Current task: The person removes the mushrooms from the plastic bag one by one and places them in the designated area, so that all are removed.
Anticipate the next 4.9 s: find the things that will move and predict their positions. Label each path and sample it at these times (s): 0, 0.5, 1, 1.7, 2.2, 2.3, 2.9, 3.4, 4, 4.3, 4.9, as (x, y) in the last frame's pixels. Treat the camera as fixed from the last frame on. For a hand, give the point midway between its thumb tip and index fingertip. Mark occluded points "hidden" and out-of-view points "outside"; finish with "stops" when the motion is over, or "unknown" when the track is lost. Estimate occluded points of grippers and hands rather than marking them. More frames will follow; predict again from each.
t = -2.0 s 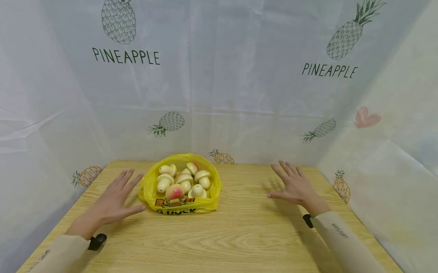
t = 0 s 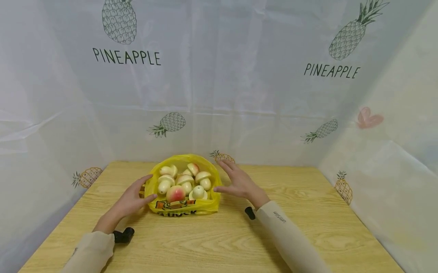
cream toy mushroom with pink-tinted cap: (203, 180) (203, 180) (203, 180) (203, 180) (202, 178) (202, 178) (203, 179) (204, 179) (205, 180) (206, 178) (215, 175)
right hand: (216, 176) (203, 178) (194, 177) (195, 172) (198, 177) (197, 177) (200, 180) (202, 181) (204, 182) (205, 181) (215, 176)

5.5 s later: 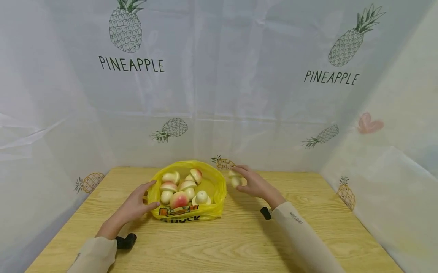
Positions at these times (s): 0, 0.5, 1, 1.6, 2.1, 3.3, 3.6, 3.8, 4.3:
right hand: (235, 180) (240, 181) (238, 184) (237, 184) (236, 182) (199, 191) (194, 197) (193, 199) (198, 199)

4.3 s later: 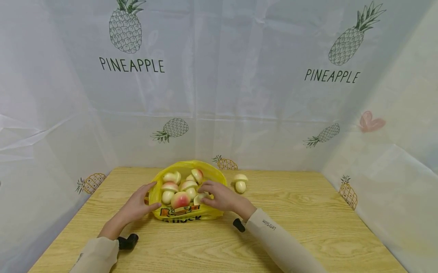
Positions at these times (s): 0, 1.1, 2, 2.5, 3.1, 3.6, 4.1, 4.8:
cream toy mushroom with pink-tinted cap: (201, 198) (204, 195) (205, 192) (206, 190) (213, 181) (227, 177) (244, 173) (255, 176)
right hand: (199, 199) (206, 194) (203, 193) (204, 189) (213, 182) (227, 178) (245, 175) (256, 176)

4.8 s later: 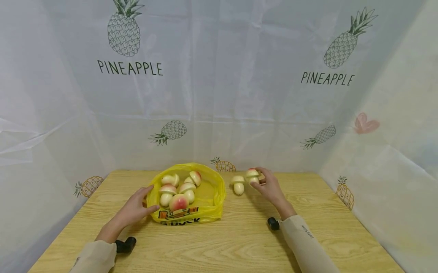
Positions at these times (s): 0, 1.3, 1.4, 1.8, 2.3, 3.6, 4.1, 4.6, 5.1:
right hand: (254, 177) (257, 185) (257, 185) (257, 186) (257, 185) (247, 180) (235, 185) (213, 188) (191, 190)

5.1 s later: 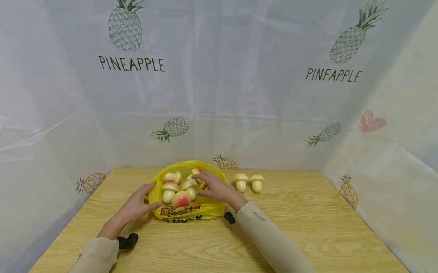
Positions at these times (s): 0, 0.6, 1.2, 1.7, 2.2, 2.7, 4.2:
cream toy mushroom with pink-tinted cap: (190, 189) (190, 189) (192, 190) (198, 190) (198, 190) (202, 187) (256, 173)
right hand: (193, 188) (187, 192) (188, 193) (195, 193) (195, 193) (199, 189) (257, 176)

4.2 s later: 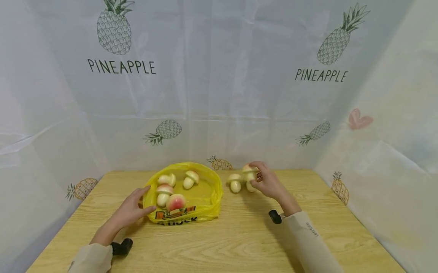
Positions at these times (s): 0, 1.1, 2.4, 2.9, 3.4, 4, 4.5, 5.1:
cream toy mushroom with pink-tinted cap: (249, 173) (266, 176) (266, 182) stops
right hand: (250, 175) (269, 177) (269, 181) (269, 179) (265, 173) (253, 174) (236, 181) (203, 185)

